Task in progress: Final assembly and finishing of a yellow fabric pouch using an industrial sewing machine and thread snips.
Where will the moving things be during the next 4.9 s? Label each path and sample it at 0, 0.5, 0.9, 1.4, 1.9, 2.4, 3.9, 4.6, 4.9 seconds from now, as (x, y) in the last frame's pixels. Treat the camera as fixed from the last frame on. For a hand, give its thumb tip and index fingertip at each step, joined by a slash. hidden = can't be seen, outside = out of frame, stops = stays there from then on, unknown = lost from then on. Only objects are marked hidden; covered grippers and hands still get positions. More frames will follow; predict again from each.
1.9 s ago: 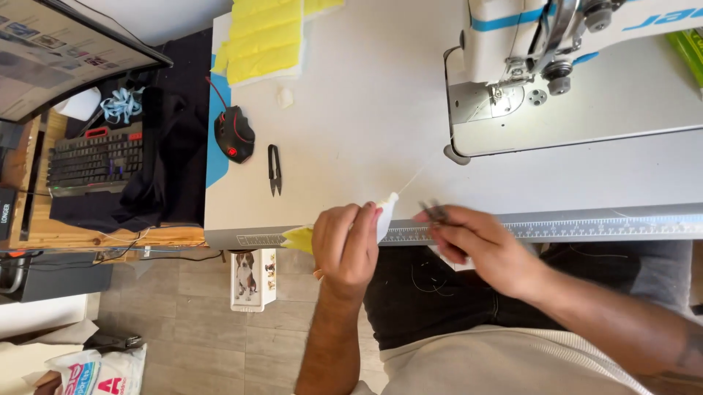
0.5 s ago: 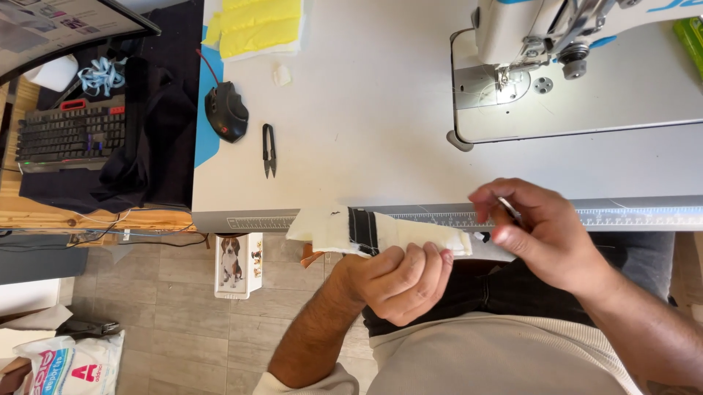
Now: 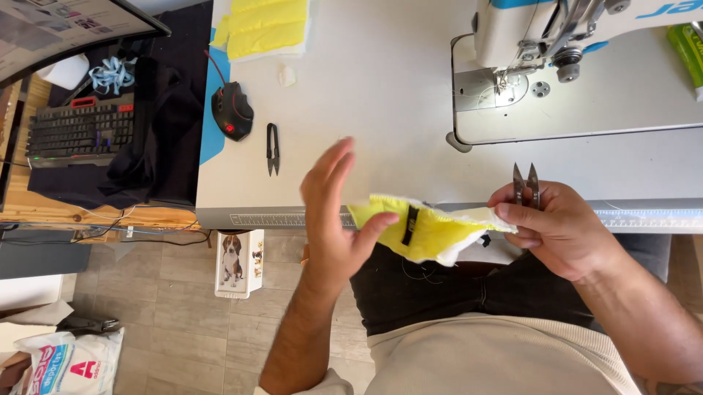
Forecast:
yellow zippered fabric pouch: (431, 230) (441, 233) (451, 245) (460, 266) (456, 258) (465, 261) (459, 255) (477, 246) (355, 187)
silver metal thread snips: (526, 192) (639, 113) (646, 118) stops
left hand: (401, 215)/(365, 169) (399, 191)/(399, 193) (424, 208)/(422, 205) (434, 215)/(429, 210) (439, 210)/(434, 213) (455, 219)/(449, 217) (486, 249)/(465, 224) (483, 237)/(468, 224) (448, 194)/(435, 201)
right hand: (499, 212)/(492, 210) (627, 125)/(654, 91) (476, 235)/(496, 187) (456, 219)/(459, 212) (455, 210)/(467, 214) (467, 205)/(477, 218) (483, 239)/(489, 224) (490, 221)/(492, 219) (463, 202)/(462, 198)

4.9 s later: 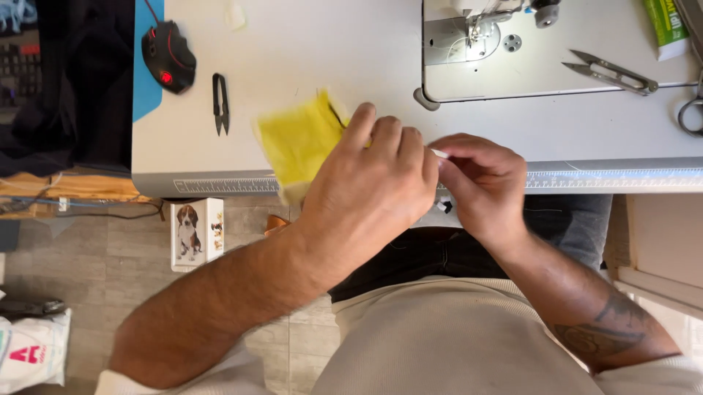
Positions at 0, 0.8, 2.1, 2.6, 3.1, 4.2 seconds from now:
yellow zippered fabric pouch: (313, 143) (375, 159) (425, 115) (445, 83) (456, 67) (449, 68)
left hand: (416, 149)/(402, 157) (427, 11)/outside (434, 92)/(433, 94) (461, 53)/(442, 65) (461, 47)/(451, 52) (461, 32)/(451, 38)
right hand: (431, 159)/(431, 154) (443, 127)/(444, 124) (446, 99)/(447, 101) (503, 73)/(503, 67) (489, 82)/(473, 67) (477, 97)/(476, 55)

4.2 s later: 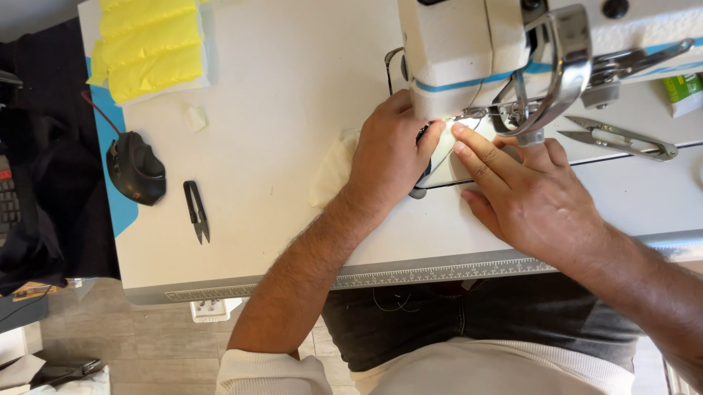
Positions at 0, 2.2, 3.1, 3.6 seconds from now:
yellow zippered fabric pouch: (431, 159) (348, 163) stops

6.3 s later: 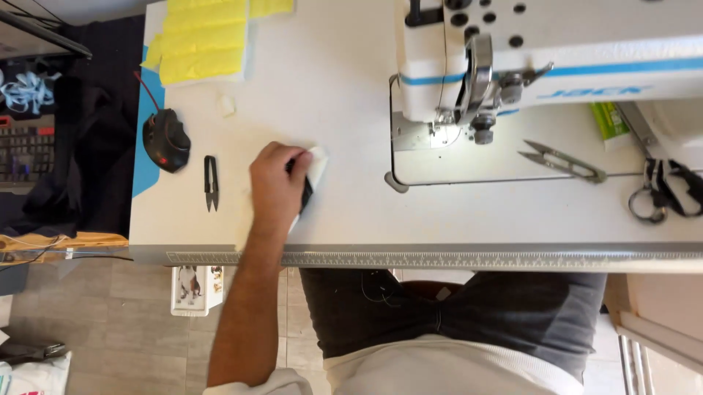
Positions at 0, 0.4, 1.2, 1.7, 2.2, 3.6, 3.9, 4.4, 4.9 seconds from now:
yellow zippered fabric pouch: (308, 184) (271, 237) (264, 253) (280, 250) (286, 265) (396, 299) (420, 294) (420, 301) (431, 296)
silver metal thread snips: (564, 162) (492, 191) (393, 239) (467, 214) (430, 274) (479, 307) (504, 268) (504, 272) (521, 277)
left hand: (312, 154)/(308, 156) (309, 207)/(307, 201) (352, 248)/(353, 244) (371, 242)/(363, 245) (389, 265)/(381, 268) (354, 282)/(323, 227) (360, 278)/(363, 250) (357, 282)/(367, 286) (354, 271)/(361, 238)
right hand: (596, 194)/(607, 160) (491, 199)/(487, 186) (380, 236)/(377, 241) (445, 209)/(441, 210) (413, 259)/(407, 264) (446, 285)/(440, 263) (478, 251)/(472, 240) (487, 248)/(485, 240) (501, 269)/(490, 240)

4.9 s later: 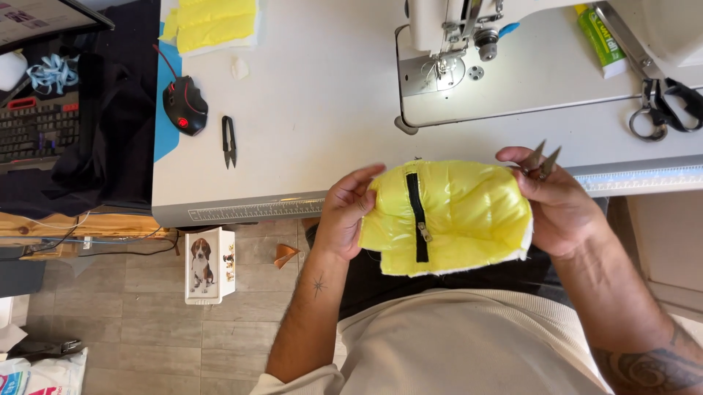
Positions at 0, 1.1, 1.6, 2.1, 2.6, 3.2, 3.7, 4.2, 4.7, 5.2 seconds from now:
yellow zippered fabric pouch: (448, 216) (403, 171) (424, 174) (405, 172) (394, 205) (394, 171) (394, 161) (329, 118) (327, 126) (327, 125)
silver metal thread snips: (538, 165) (510, 219) (491, 200) (505, 195) (530, 195) (491, 114) (466, 89) (481, 132) (517, 104) (512, 105)
left hand: (373, 196)/(378, 170) (351, 144)/(344, 114) (361, 169)/(349, 143) (330, 170)/(314, 151) (391, 171)/(400, 128) (359, 144)/(360, 102) (348, 115)/(357, 88) (262, 108)/(270, 102) (257, 115)/(264, 106) (257, 113)/(262, 102)
right hand: (516, 182)/(504, 157) (481, 227)/(476, 202) (457, 190)/(459, 187) (487, 194)/(475, 183) (490, 193)/(484, 145) (453, 121)/(436, 107) (432, 95)/(417, 99) (454, 130)/(457, 102) (492, 114)/(521, 84) (491, 114)/(518, 90)

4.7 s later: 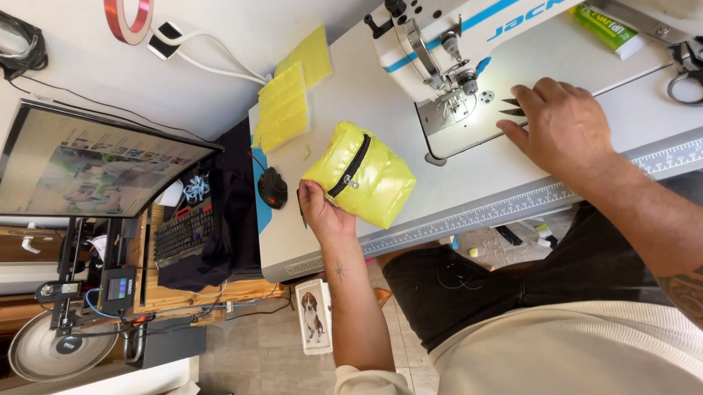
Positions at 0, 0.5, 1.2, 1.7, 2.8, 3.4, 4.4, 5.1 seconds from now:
yellow zippered fabric pouch: (360, 176) (361, 175) (364, 178) (380, 190) (431, 175) (440, 180) (422, 184) (421, 183)
silver metal thread snips: (521, 110) (517, 112) (515, 114) (514, 115) (509, 141) (515, 148) (497, 158) (496, 155)
left hand: (307, 183)/(312, 174) (307, 181)/(311, 172) (314, 183)/(321, 177) (326, 179)/(336, 175) (375, 195)/(367, 183) (409, 201)/(393, 193) (387, 202)/(382, 196) (386, 203)/(381, 196)
right hand: (500, 126)/(518, 93) (500, 126)/(519, 98) (499, 128)/(518, 100) (497, 126)/(516, 99) (470, 150)/(468, 142) (477, 149)/(476, 143) (464, 157)/(461, 154) (465, 153)/(461, 152)

